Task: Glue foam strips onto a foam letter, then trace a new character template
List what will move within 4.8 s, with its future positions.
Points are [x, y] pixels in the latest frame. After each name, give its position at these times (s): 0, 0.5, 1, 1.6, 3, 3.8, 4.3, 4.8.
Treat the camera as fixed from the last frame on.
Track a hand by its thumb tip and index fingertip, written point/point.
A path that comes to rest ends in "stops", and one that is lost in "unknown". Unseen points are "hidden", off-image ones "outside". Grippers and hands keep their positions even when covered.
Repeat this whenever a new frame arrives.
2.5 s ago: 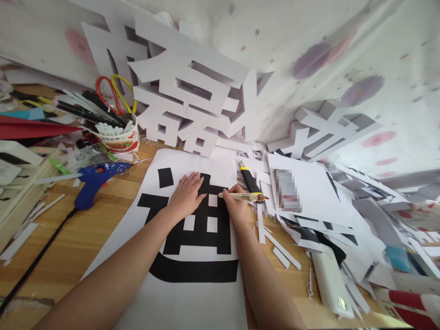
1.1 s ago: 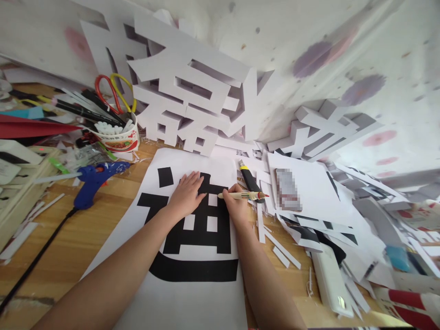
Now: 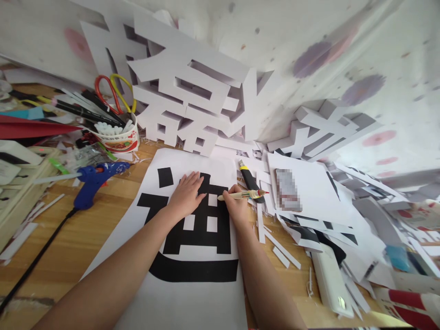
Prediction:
cream multicolor ballpoint pen: [243, 194] [243, 195] [242, 195] [243, 194] [243, 204] stops

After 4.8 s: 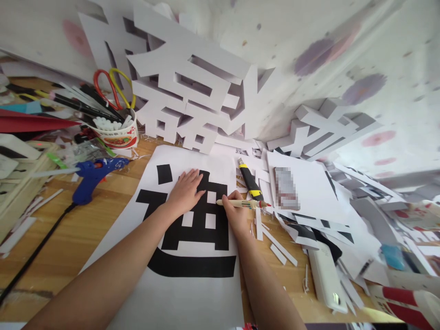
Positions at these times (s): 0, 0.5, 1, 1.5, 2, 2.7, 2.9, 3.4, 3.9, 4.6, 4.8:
cream multicolor ballpoint pen: [242, 204] [243, 203] [233, 203] [234, 203] [234, 204] stops
right hand: [224, 196]/[230, 204] [224, 197]/[230, 204] [214, 197]/[219, 204] [215, 197]/[221, 204] [215, 197]/[222, 205] stops

